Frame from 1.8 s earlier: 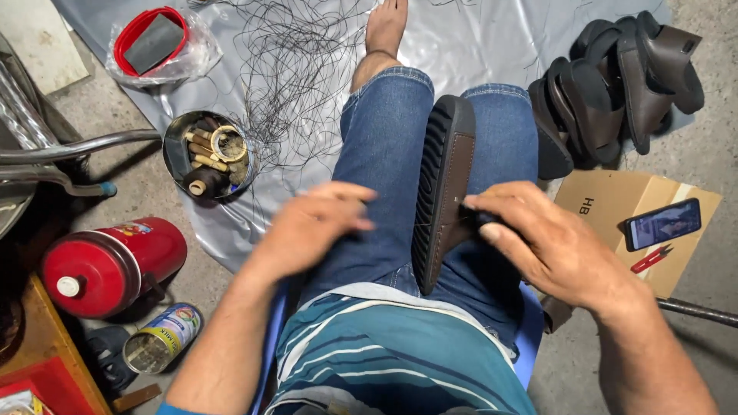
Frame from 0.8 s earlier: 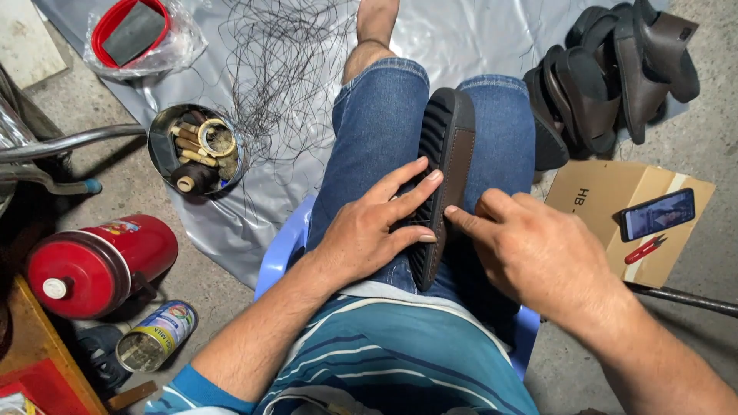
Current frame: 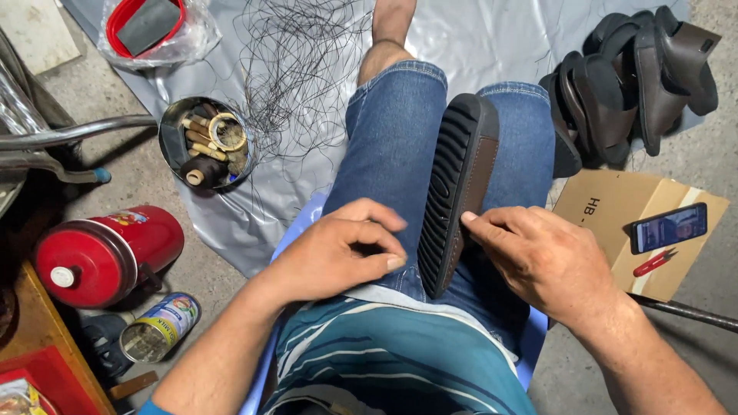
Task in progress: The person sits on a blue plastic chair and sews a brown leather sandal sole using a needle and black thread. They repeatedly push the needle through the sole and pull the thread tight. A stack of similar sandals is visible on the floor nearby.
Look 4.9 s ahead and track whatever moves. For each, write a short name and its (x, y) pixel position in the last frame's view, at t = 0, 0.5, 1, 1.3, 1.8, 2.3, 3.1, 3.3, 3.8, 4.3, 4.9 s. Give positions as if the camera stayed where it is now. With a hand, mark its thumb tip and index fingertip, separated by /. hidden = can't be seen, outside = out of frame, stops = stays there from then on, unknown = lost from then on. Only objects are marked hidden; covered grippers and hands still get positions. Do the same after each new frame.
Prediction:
stitching awl needle: hidden hidden (516, 221) (511, 223) (478, 241) (494, 231) (524, 211) (509, 211) (481, 216) hidden hidden
black sewing thread: hidden hidden hidden (476, 216) (463, 237) (462, 231) (459, 221) (458, 219) hidden hidden hidden
small white thread spool: hidden hidden hidden hidden (409, 223) (375, 207) hidden hidden hidden hidden hidden
left hand: (396, 258)/(400, 258) (417, 241)/(466, 210) (474, 239)/(482, 223) (465, 222)/(472, 216) (451, 253)/(456, 247) (425, 238)/(437, 206) (425, 234)/(450, 206) (348, 184)/(347, 202) (447, 238)/(456, 165) (447, 239)/(459, 168) (452, 233)/(458, 159)
right hand: (487, 243)/(466, 217) (480, 249)/(462, 218) (543, 257)/(509, 202) (483, 224)/(477, 218) (470, 255)/(478, 248) (511, 230)/(520, 198) (492, 220)/(488, 208) (525, 239)/(497, 202) (509, 232)/(470, 206) (495, 243)/(469, 206) (475, 221)/(471, 208)

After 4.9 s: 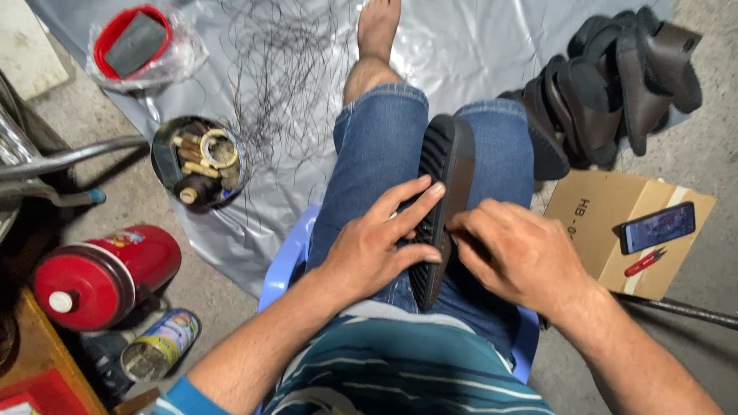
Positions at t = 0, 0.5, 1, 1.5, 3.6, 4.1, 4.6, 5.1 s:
brown leather sandal with black sole: (443, 210) (444, 213) (445, 214) (444, 219) (445, 225) (444, 221) (444, 221) (439, 214)
stitching awl needle: hidden hidden hidden (532, 261) (733, 238) (494, 241) (498, 243) (464, 231)
black sewing thread: hidden hidden hidden (447, 236) (495, 234) (471, 234) (444, 234) (415, 233)
small white thread spool: hidden hidden hidden hidden (402, 254) (399, 266) (351, 223) (317, 193)
left hand: (436, 255)/(438, 185) (423, 273)/(430, 266) (416, 250)/(457, 220) (389, 259)/(401, 227) (434, 279)/(441, 274) (391, 336)/(413, 340) (405, 261)/(436, 229) (380, 227)/(386, 194)
right hand: (459, 242)/(454, 229) (474, 248)/(455, 241) (480, 263)/(453, 236) (516, 275)/(508, 202) outside (468, 224)/(463, 219) (465, 229)/(461, 224) (492, 251)/(454, 224)

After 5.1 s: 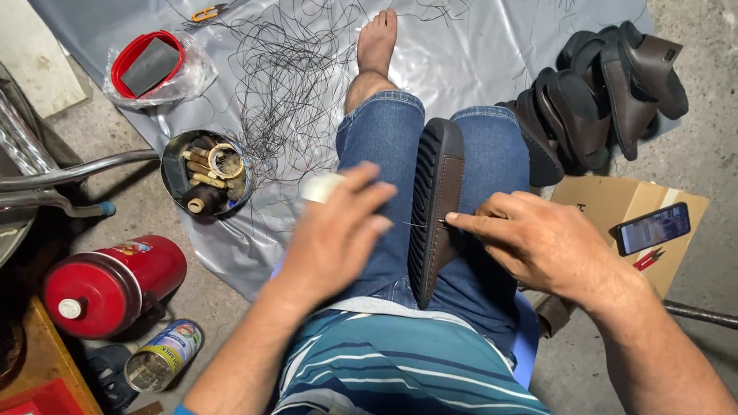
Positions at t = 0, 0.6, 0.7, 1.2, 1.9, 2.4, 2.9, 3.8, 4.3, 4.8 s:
stitching awl needle: (459, 225) (460, 224) hidden hidden hidden hidden (506, 239) (460, 242) (478, 228) (497, 212)
black sewing thread: (412, 225) hidden hidden hidden hidden hidden hidden (450, 228) hidden hidden
small white thread spool: (321, 188) hidden hidden hidden hidden hidden hidden (408, 238) (399, 235) (405, 250)
left hand: (379, 220)/(385, 189) (428, 248)/(434, 190) (429, 249)/(434, 190) (435, 244)/(438, 185) (399, 266)/(405, 259) (406, 238)/(451, 206) (454, 235)/(461, 224) (439, 257)/(444, 248) (428, 257)/(438, 247) (408, 311)/(426, 317)
right hand: (486, 243)/(450, 218) (484, 241)/(450, 217) (483, 244)/(449, 217) (461, 230)/(448, 215) (472, 234)/(451, 221) (477, 250)/(450, 219) (503, 258)/(485, 197) (463, 245)/(471, 247) (584, 211)/(603, 173) (464, 210)/(461, 201)

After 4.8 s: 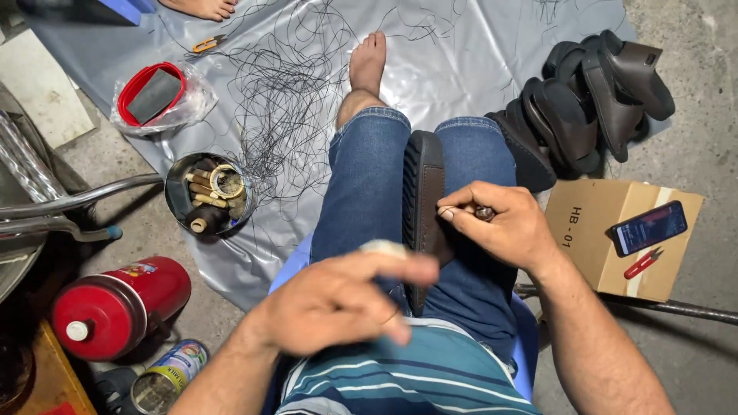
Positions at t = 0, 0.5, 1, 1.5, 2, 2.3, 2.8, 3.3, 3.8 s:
stitching awl needle: (477, 212) (485, 224) (442, 225) (443, 221) (441, 220) (440, 220) (439, 220) hidden hidden
black sewing thread: hidden hidden (405, 223) hidden hidden hidden (405, 228) (433, 224) (463, 220)
small white thread spool: (383, 250) (330, 216) (291, 190) hidden hidden hidden hidden hidden hidden
left hand: (386, 308)/(406, 314) (389, 239)/(415, 218) (349, 212)/(354, 188) (413, 246)/(412, 188) (415, 243)/(415, 188) (414, 243)/(413, 189) (376, 250)/(379, 246) (401, 236)/(417, 209) (434, 248)/(440, 205)
right hand: (447, 212)/(442, 203) (452, 228)/(447, 218) (472, 241)/(437, 215) (470, 236)/(434, 214) (455, 236)/(431, 211) (447, 226)/(428, 210) (455, 235)/(433, 214) (456, 241)/(430, 215) (518, 243)/(479, 200)

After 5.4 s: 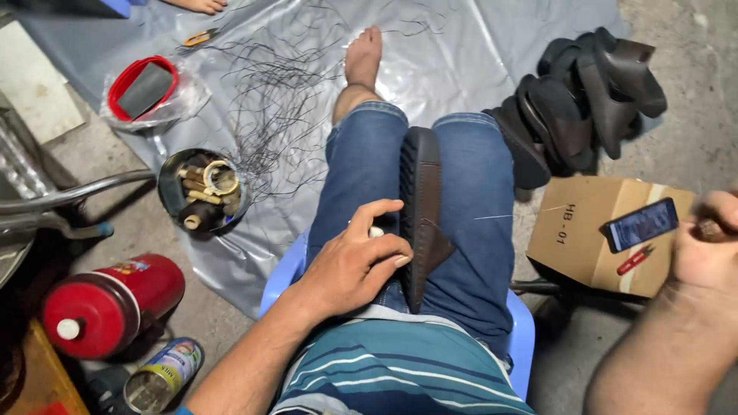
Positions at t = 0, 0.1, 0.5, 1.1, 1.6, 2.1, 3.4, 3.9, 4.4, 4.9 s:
stitching awl needle: hidden hidden (476, 210) (478, 211) (441, 212) (440, 212) (433, 210) (444, 213) (456, 217) (468, 221)
black sewing thread: (488, 218) (463, 217) (444, 216) (414, 216) hidden hidden (398, 222) (425, 212) (452, 201) (430, 211)
small white thread spool: (375, 233) hidden hidden hidden (339, 198) (379, 246) hidden hidden hidden (386, 215)
left hand: (399, 258)/(408, 257) (395, 254)/(401, 229) (360, 288)/(387, 295) (357, 210)/(380, 192) (396, 238)/(392, 204) (414, 240)/(405, 213) (361, 242)/(365, 239) (396, 229)/(414, 201) (428, 233)/(432, 193) (422, 214)/(424, 204)

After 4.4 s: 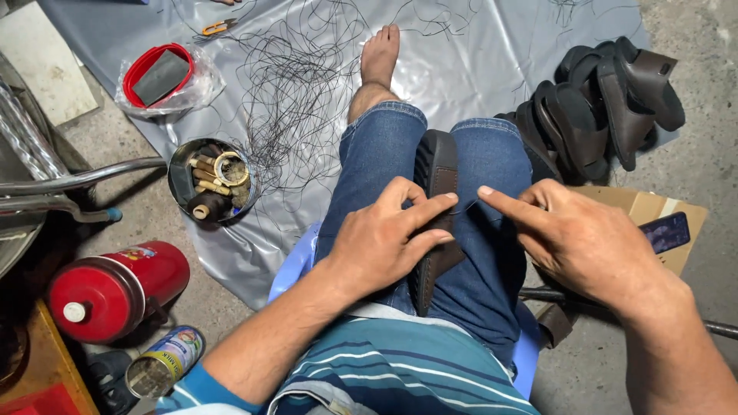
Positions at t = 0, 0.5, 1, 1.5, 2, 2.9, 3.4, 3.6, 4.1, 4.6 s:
stitching awl needle: (473, 221) (486, 226) (490, 220) (493, 214) (497, 205) (454, 209) stops
black sewing thread: (469, 205) (448, 214) (453, 216) (457, 217) (453, 202) hidden hidden hidden hidden (418, 204)
small white thread spool: hidden (404, 216) (406, 223) hidden hidden hidden (395, 238) (393, 228) (394, 231) (386, 214)
left hand: (444, 236)/(450, 196) (440, 216)/(443, 207) (435, 248)/(441, 242) (404, 229)/(414, 212) (420, 241)/(428, 205) (429, 233)/(425, 207) (430, 229)/(424, 208) (429, 230)/(429, 209) (432, 230)/(431, 213) (366, 238)/(375, 234)
right hand: (524, 238)/(485, 192) (457, 224)/(451, 222) (549, 192)/(538, 197) (475, 207)/(468, 199) (463, 190)/(457, 186) (484, 223)/(446, 201) (483, 224)/(445, 198) (480, 230)/(449, 199) (458, 210)/(449, 199) (481, 222)/(450, 200)

